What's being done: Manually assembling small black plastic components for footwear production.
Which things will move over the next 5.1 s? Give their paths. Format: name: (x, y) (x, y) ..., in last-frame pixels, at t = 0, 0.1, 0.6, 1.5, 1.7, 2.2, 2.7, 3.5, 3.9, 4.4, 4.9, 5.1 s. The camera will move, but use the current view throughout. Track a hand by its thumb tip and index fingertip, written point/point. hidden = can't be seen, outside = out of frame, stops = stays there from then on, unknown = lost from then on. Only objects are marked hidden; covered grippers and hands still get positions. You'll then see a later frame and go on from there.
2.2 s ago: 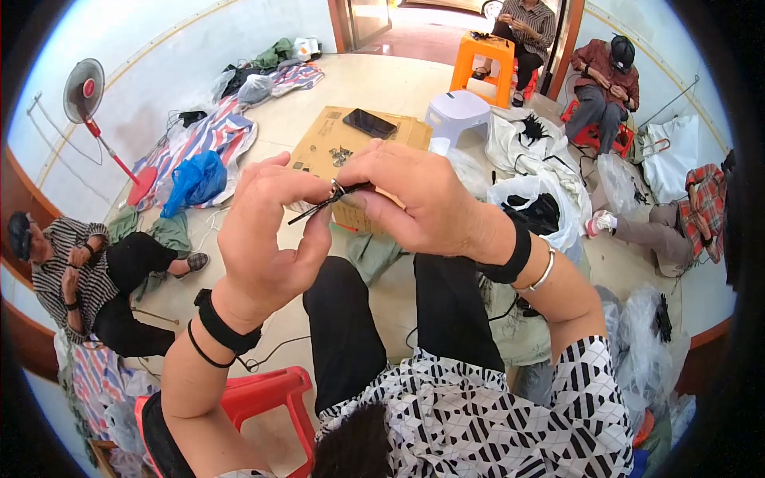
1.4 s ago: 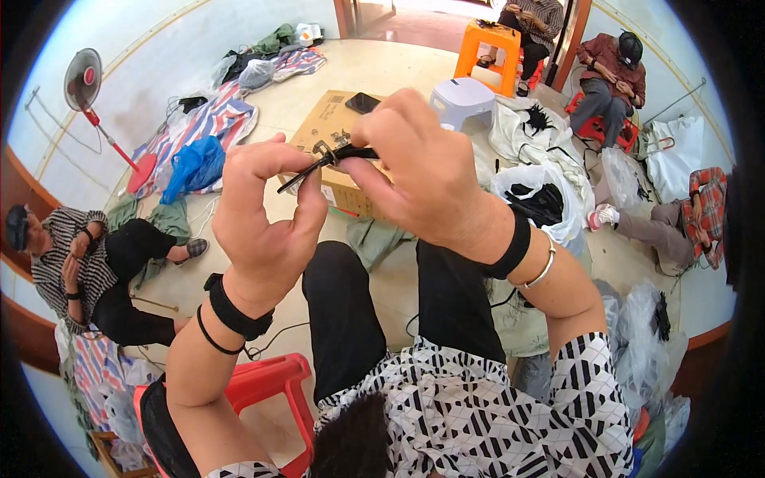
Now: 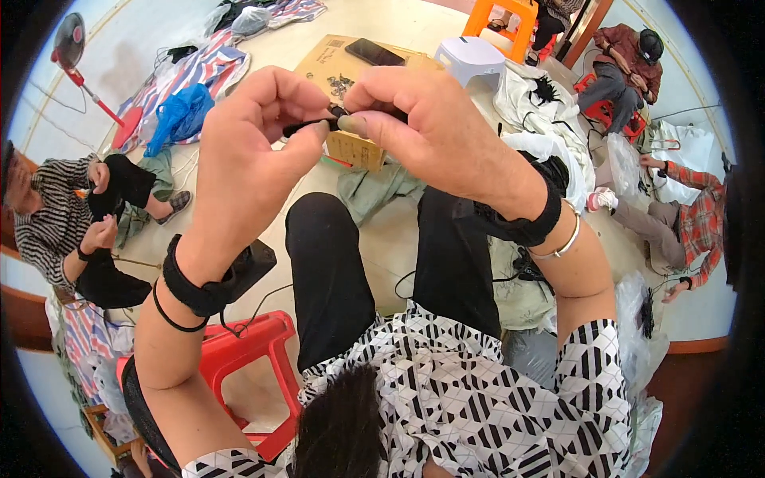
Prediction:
black strap with metal buckle: (335, 118) (331, 116) (349, 125) (398, 93) (409, 90) (432, 60) (416, 24) (355, 34) (346, 47) (329, 79) (344, 108) (340, 119)
plain black strap: hidden hidden hidden (252, 158) (318, 114) (336, 131) (265, 35) (245, 82) (247, 67) (260, 105) (288, 136) (282, 144)
left hand: (321, 122)/(317, 106) (313, 126)/(313, 110) (186, 166)/(226, 167) (271, 123)/(278, 115) (374, 123)/(370, 79) (394, 69)/(397, 59) (373, 34)/(373, 9) (313, 23)/(314, 7) (320, 43)/(312, 13) (316, 80)/(311, 56) (332, 117)/(330, 96) (330, 124)/(333, 105)
right hand: (362, 118)/(358, 106) (355, 123)/(351, 110) (365, 133)/(370, 128) (410, 105)/(413, 102) (422, 102)/(428, 90) (444, 78)/(466, 58) (438, 37)/(442, 22) (379, 48)/(409, 44) (358, 68)/(369, 51) (352, 75)/(377, 90) (365, 114)/(375, 119) (356, 122)/(366, 126)

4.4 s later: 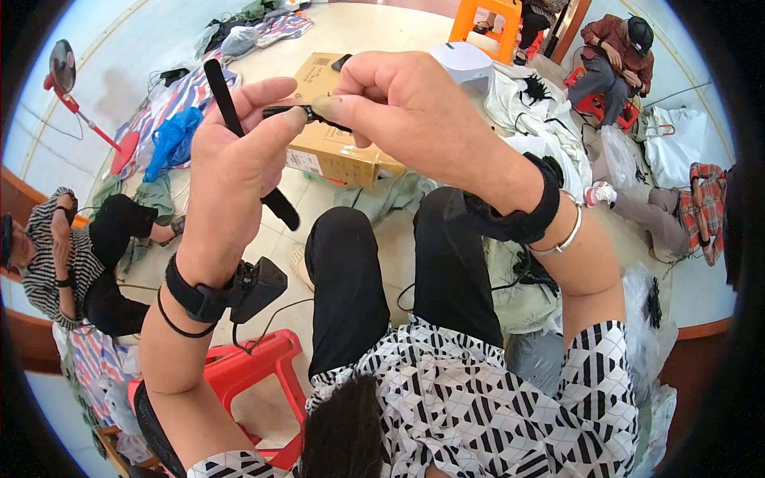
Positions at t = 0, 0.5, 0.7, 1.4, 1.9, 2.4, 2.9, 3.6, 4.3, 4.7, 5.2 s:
black strap with metal buckle: (310, 114) (329, 139) (326, 149) (331, 172) (329, 168) (330, 176) (334, 179) (336, 181) (321, 189) (327, 209) (323, 233)
plain black strap: (245, 146) (277, 170) (272, 178) (269, 194) (267, 194) (265, 197) (271, 197) (272, 197) (273, 214) (271, 224) (270, 236)
left hand: (297, 117)/(291, 89) (318, 150)/(315, 126) (316, 157)/(319, 135) (318, 183)/(312, 175) (313, 177)/(317, 163) (319, 184)/(321, 175) (323, 185)/(325, 172) (322, 185)/(315, 177) (307, 191)/(305, 184) (314, 216)/(307, 201) (314, 242)/(308, 228)
right hand: (332, 109)/(359, 120) (351, 143)/(361, 147) (343, 151)/(353, 155) (347, 171)/(348, 175) (350, 164)/(352, 166) (351, 176)/(350, 176) (353, 182)/(355, 182) (354, 185)/(350, 183) (343, 194)/(347, 189) (349, 218)/(343, 208) (345, 229)/(335, 224)

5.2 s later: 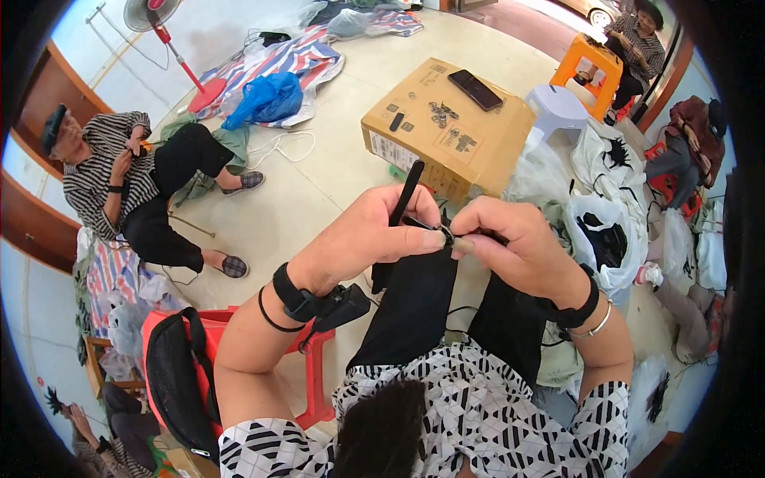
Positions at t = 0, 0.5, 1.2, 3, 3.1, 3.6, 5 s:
black strap with metal buckle: (447, 235) (446, 232) (451, 239) (458, 224) (447, 229) (447, 233) (404, 228)
plain black strap: (394, 222) (393, 228) (409, 217) (421, 232) (399, 227) (393, 232) (381, 232)
left hand: (438, 241)/(431, 226) (441, 242)/(439, 222) (438, 208)/(448, 206) (456, 232)/(459, 224) (440, 227)/(442, 219) (435, 223)/(436, 225) (391, 247)/(380, 228)
right hand: (467, 239)/(460, 232) (462, 241)/(460, 236) (469, 245)/(463, 242) (478, 244)/(471, 227) (468, 252)/(459, 236) (468, 243)/(457, 245) (406, 229)/(410, 212)

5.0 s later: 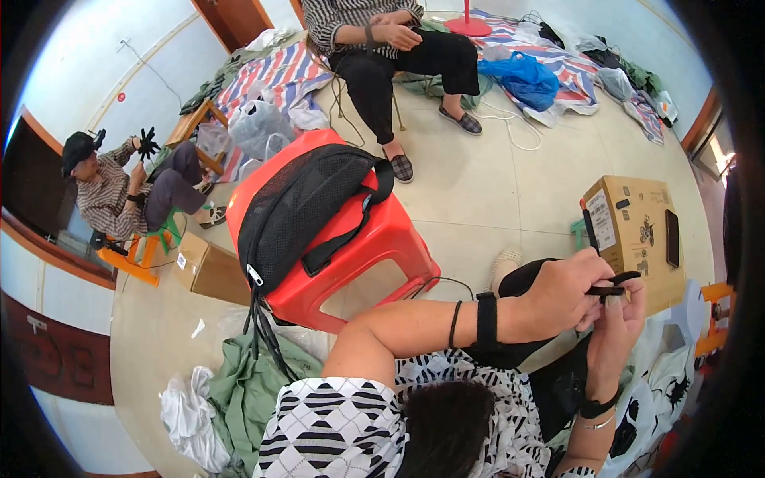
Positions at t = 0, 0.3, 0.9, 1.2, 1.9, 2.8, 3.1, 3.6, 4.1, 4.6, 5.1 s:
black strap with metal buckle: (612, 289) (610, 300) (609, 304) (606, 322) (615, 347) (610, 342) (606, 354) (601, 363) (584, 381) (594, 375) (603, 374)
plain black strap: (601, 277) (601, 247) (622, 278) (629, 304) (604, 336) (601, 329) (603, 341) hidden hidden hidden (598, 349)
left hand: (596, 292)/(604, 274) (601, 315)/(609, 290) (596, 313)/(594, 307) (589, 324)/(601, 318) (604, 353)/(613, 346) (600, 343)/(606, 337) (598, 357)/(605, 351) (593, 366)/(599, 359) (574, 382)/(587, 377) (584, 374)/(599, 368) (598, 372)/(604, 365)
right hand: (613, 291)/(618, 283) (614, 301)/(619, 289) (610, 321)/(617, 309) (616, 338)/(626, 335) (641, 372)/(649, 370) (611, 352)/(608, 353) (603, 364)/(604, 366) (599, 376)/(600, 376) (590, 389)/(589, 389) (601, 386)/(605, 381) (602, 386)/(607, 384)

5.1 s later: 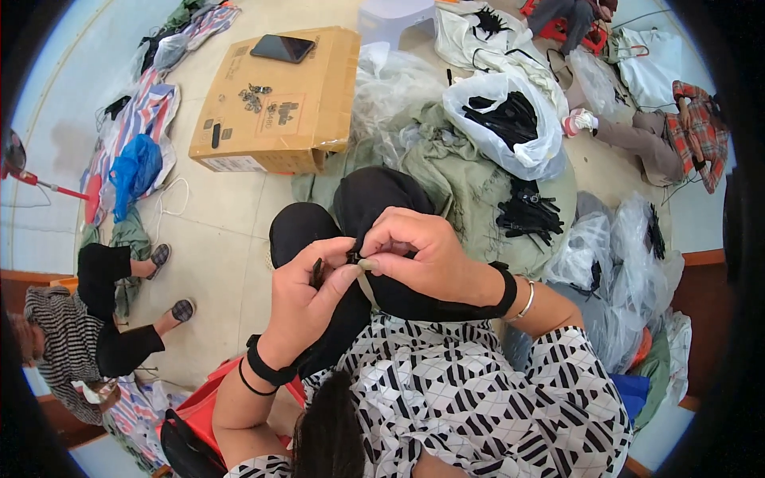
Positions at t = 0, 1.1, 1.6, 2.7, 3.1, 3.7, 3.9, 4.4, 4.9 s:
black strap with metal buckle: (356, 258) (357, 238) (334, 248) (543, 204) (527, 195) hidden hidden hidden hidden
plain black strap: (316, 274) hidden (326, 220) hidden hidden hidden hidden hidden hidden
bunch of small metal buckles: (253, 97) (253, 97) (253, 97) (253, 97) (253, 97) (253, 97) (253, 97) (266, 103) (280, 109)
left hand: (350, 269)/(348, 250) (347, 259)/(342, 273) (335, 223)/(346, 217) (374, 280)/(387, 227) (351, 265)/(328, 226) (189, 161)/(205, 145) (246, 174)/(260, 168) (281, 184)/(298, 182) (287, 174)/(303, 174)
right hand: (373, 262)/(372, 253) (381, 236)/(379, 221) (356, 271)/(341, 271) (544, 222)/(543, 218) (531, 210)/(534, 205) (402, 87)/(400, 82) (302, 87)/(301, 82) (235, 104)/(228, 101) (280, 78)/(276, 76)

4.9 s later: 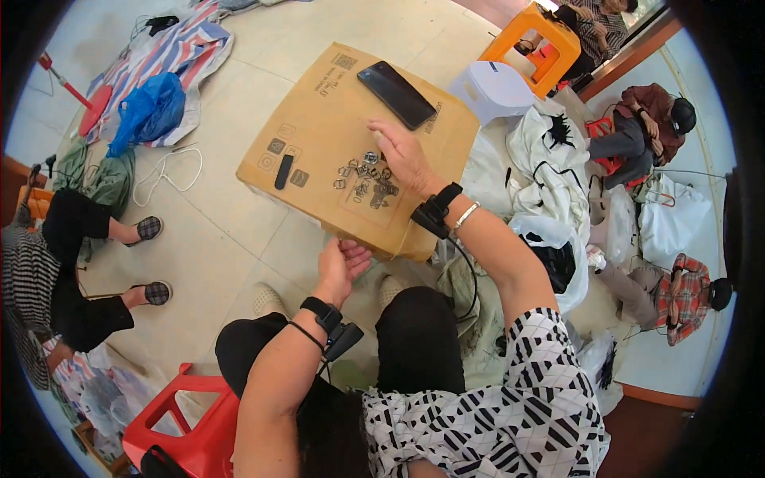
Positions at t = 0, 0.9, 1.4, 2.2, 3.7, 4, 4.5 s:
bunch of small metal buckles: (363, 174) (357, 179) (357, 185) (361, 197) (366, 259) (366, 256) hidden
left hand: (336, 235)/(353, 242) (364, 237)/(383, 250) (387, 253)/(405, 262) (377, 243)/(387, 235) (349, 248)/(360, 239) (340, 238)/(358, 233) (338, 231)/(357, 222)
right hand: (379, 138)/(372, 129) (368, 174)/(381, 167) (368, 198)/(379, 189) (367, 211)/(375, 198) (314, 162)/(325, 151) (333, 186)/(337, 177) (354, 266)/(346, 260)

